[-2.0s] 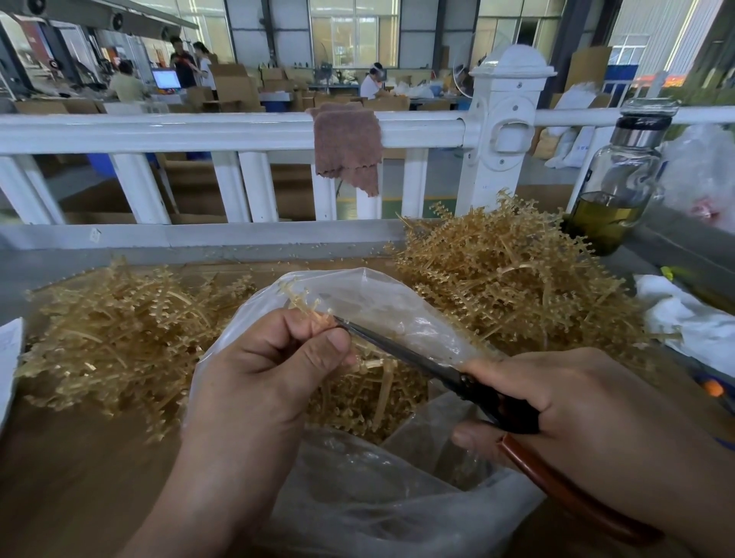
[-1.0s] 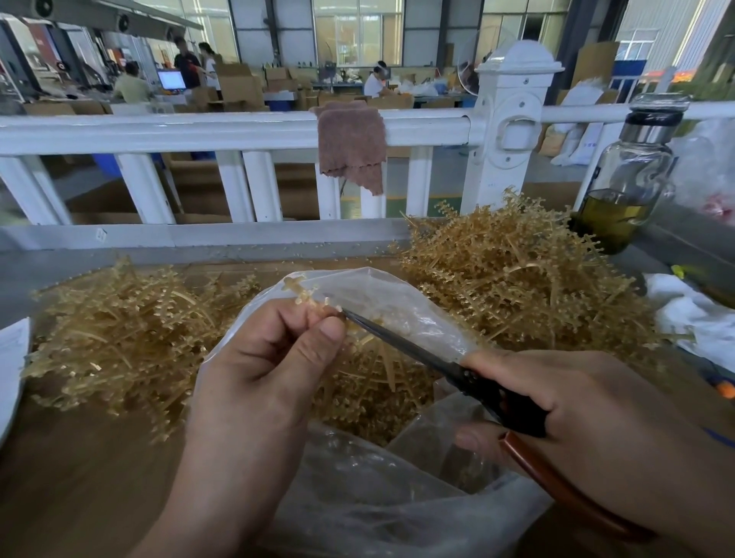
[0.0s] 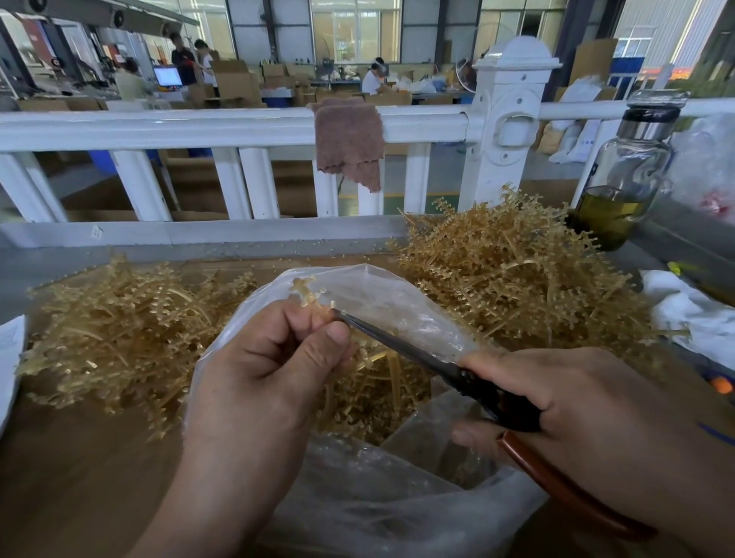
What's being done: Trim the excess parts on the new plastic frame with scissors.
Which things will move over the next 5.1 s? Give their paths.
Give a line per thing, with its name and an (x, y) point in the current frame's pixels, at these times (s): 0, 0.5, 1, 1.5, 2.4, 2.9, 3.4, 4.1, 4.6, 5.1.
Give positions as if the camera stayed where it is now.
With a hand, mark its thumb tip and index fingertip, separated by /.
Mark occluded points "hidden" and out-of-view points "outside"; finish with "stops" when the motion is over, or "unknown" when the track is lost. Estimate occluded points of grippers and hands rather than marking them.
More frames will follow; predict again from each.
amber plastic sprue frame: (340, 320) (340, 324) (341, 323) (341, 335) (321, 319) (323, 327) (324, 328) (327, 332) (331, 323) (327, 317)
left hand: (351, 336)/(345, 342) (343, 330)/(348, 345) (344, 339)/(347, 346) (332, 322)/(340, 331) (358, 346)/(336, 323) (368, 357)/(342, 334) (350, 348)/(345, 334) (350, 346)/(341, 336) (342, 337)/(345, 347) (348, 334)/(332, 326)
right hand: (456, 435)/(465, 406) (458, 431)/(477, 411) (456, 434)/(469, 409) (455, 434)/(456, 395) (457, 447)/(452, 399) (455, 446)/(442, 399) (458, 440)/(453, 406) (467, 434)/(484, 425) (457, 432)/(467, 399) (456, 441)/(457, 399)

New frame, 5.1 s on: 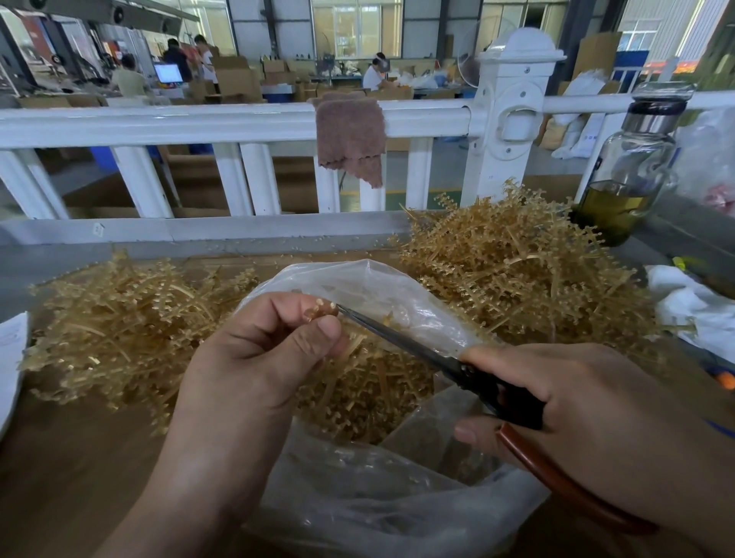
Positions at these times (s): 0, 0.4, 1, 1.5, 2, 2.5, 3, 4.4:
scissors with red-brown handles: (483, 384) (484, 385) (492, 391) (482, 385) (482, 387) (488, 390) (487, 388) (551, 319)
amber plastic sprue frame: (330, 313) (336, 321) (340, 325) (353, 338) (357, 340) (362, 344) (362, 342) hidden
left hand: (351, 330)/(335, 322) (349, 331)/(348, 327) (350, 337)/(350, 327) (335, 327)/(344, 323) (349, 329)/(348, 329) (343, 328)/(351, 328) (342, 328)/(357, 329) (468, 423)/(446, 385)
right hand: (460, 437)/(460, 395) (459, 435)/(454, 389) (466, 423)/(476, 415) (460, 437)/(465, 402) (459, 442)/(451, 397) (460, 436)/(462, 397) (457, 426)/(473, 411) (478, 352)/(499, 295)

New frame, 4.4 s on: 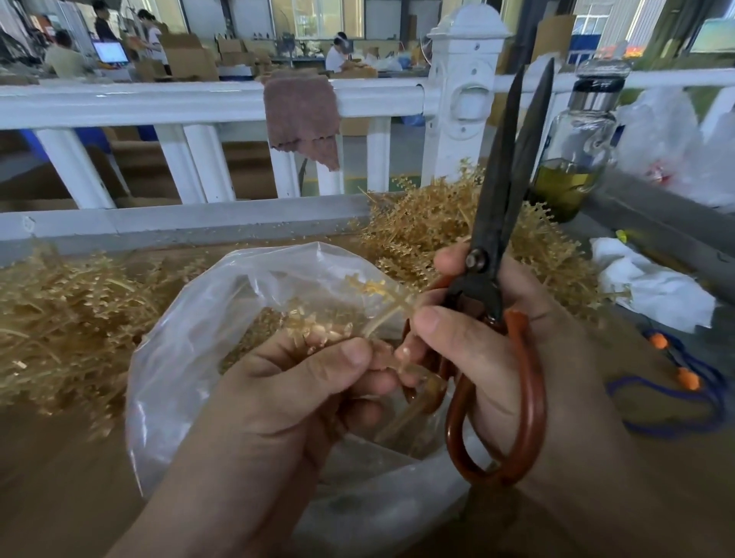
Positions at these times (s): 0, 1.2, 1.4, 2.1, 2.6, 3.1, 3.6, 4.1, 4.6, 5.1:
scissors with red-brown handles: (479, 288) (398, 365) (394, 370) (398, 364) (405, 366) (412, 368) (410, 369) (406, 364) stops
amber plastic sprue frame: (373, 328) (220, 276) (215, 267) (220, 262) (226, 265) (228, 267) (227, 267) (239, 273) (251, 272) (248, 271)
left hand: (394, 397)/(386, 362) (237, 289)/(209, 288) (229, 286)/(201, 288) (246, 286)/(211, 281) (244, 292)/(214, 286) (243, 295)/(217, 289) (238, 293)/(217, 289) (257, 293)/(231, 289) (262, 296)/(241, 294) (253, 299)/(232, 291)
right hand: (409, 326)/(431, 267) (363, 432)/(354, 358) (360, 431)/(362, 347) (365, 416)/(370, 351) (372, 417)/(377, 368) (379, 410)/(395, 379) (376, 411)/(401, 388) (371, 411)/(383, 368) (374, 411)/(380, 355) (374, 410)/(379, 362)

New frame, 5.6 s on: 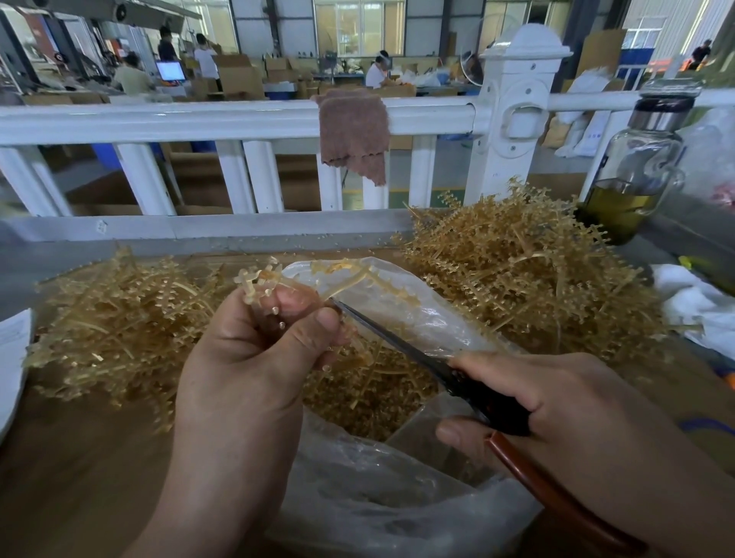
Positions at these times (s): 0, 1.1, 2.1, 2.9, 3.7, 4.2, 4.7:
scissors with red-brown handles: (473, 390) (485, 394) (474, 386) (478, 390) (486, 398) (483, 382) (474, 388)
amber plastic sprue frame: (326, 293) (319, 296) (336, 304) (344, 310) (346, 316) (344, 324) (352, 329)
left hand: (332, 315)/(315, 309) (295, 297)/(306, 304) (335, 316)/(322, 314) (336, 324)/(328, 319) (338, 328)/(329, 328) (313, 311)/(330, 324) (327, 306)/(326, 325)
right hand: (446, 434)/(446, 396) (457, 443)/(438, 389) (446, 427)/(437, 379) (447, 423)/(449, 397) (462, 422)/(463, 412) (453, 437)/(444, 363) (453, 436)/(439, 366)

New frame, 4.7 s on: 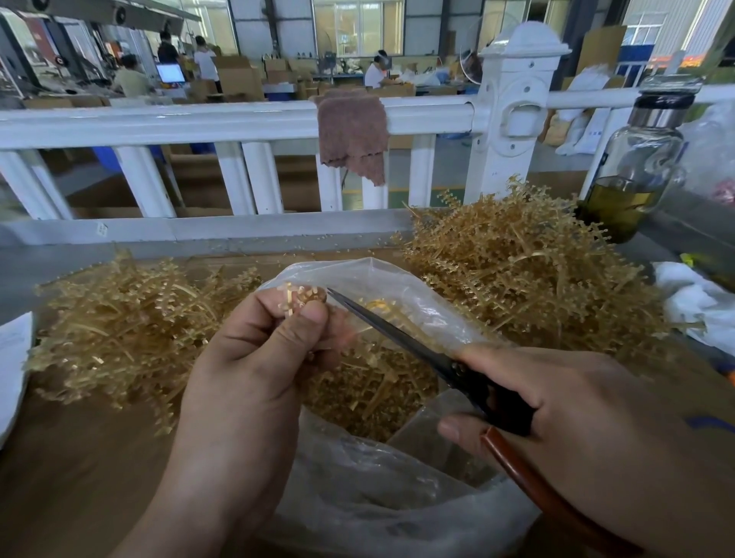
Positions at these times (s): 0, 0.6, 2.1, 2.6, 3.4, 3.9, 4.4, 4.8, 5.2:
scissors with red-brown handles: (475, 384) (492, 357) (462, 398) (462, 398) (467, 401) (472, 399) (476, 387) (511, 352) (465, 405)
amber plastic sprue frame: (354, 328) (352, 338) (347, 334) (348, 339) (354, 345) (355, 349) (364, 350) (361, 332) (340, 334)
left hand: (329, 305)/(328, 323) (303, 307)/(309, 318) (318, 315)/(324, 323) (309, 307)/(316, 320) (322, 317)/(328, 327) (342, 311)/(330, 325) (326, 326)/(338, 334) (314, 320)/(327, 327) (303, 305)/(340, 315)
right hand: (455, 431)/(440, 364) (449, 401)/(441, 344) (435, 450)/(425, 379) (430, 446)/(434, 396) (436, 446)/(443, 407) (440, 437)/(450, 411) (425, 419)/(421, 385) (455, 375)/(450, 359) (433, 452)/(424, 407)

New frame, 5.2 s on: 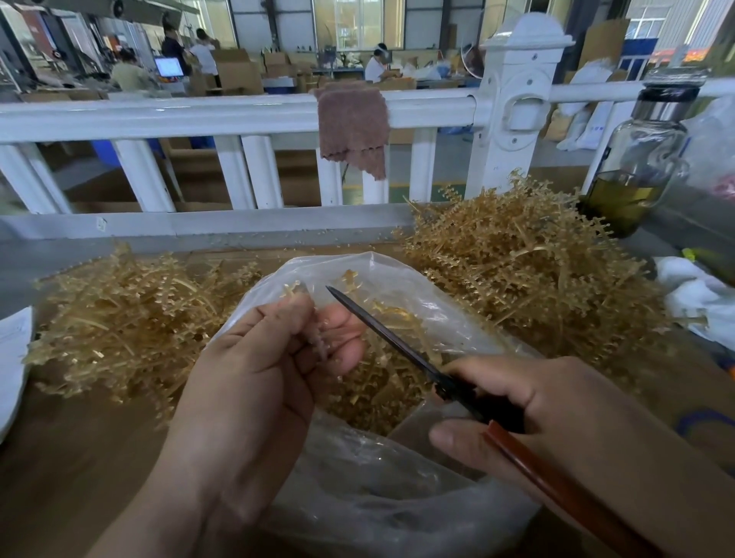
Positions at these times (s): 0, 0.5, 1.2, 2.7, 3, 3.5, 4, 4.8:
amber plastic sprue frame: (342, 326) (340, 341) (356, 344) (365, 351) (365, 351) (349, 343) (360, 347) (355, 348)
left hand: (305, 297)/(342, 307) (310, 304)/(322, 305) (318, 306)/(333, 308) (335, 313)/(349, 325) (334, 313)/(349, 324) (307, 301)/(318, 295) (318, 306)/(332, 297) (316, 303)/(330, 302)
right hand: (437, 441)/(427, 398) (441, 433)/(435, 397) (452, 433)/(434, 353) (457, 421)/(476, 417) (454, 420)/(478, 415) (452, 438)/(442, 377) (450, 435)/(442, 368) (449, 432)/(447, 387)

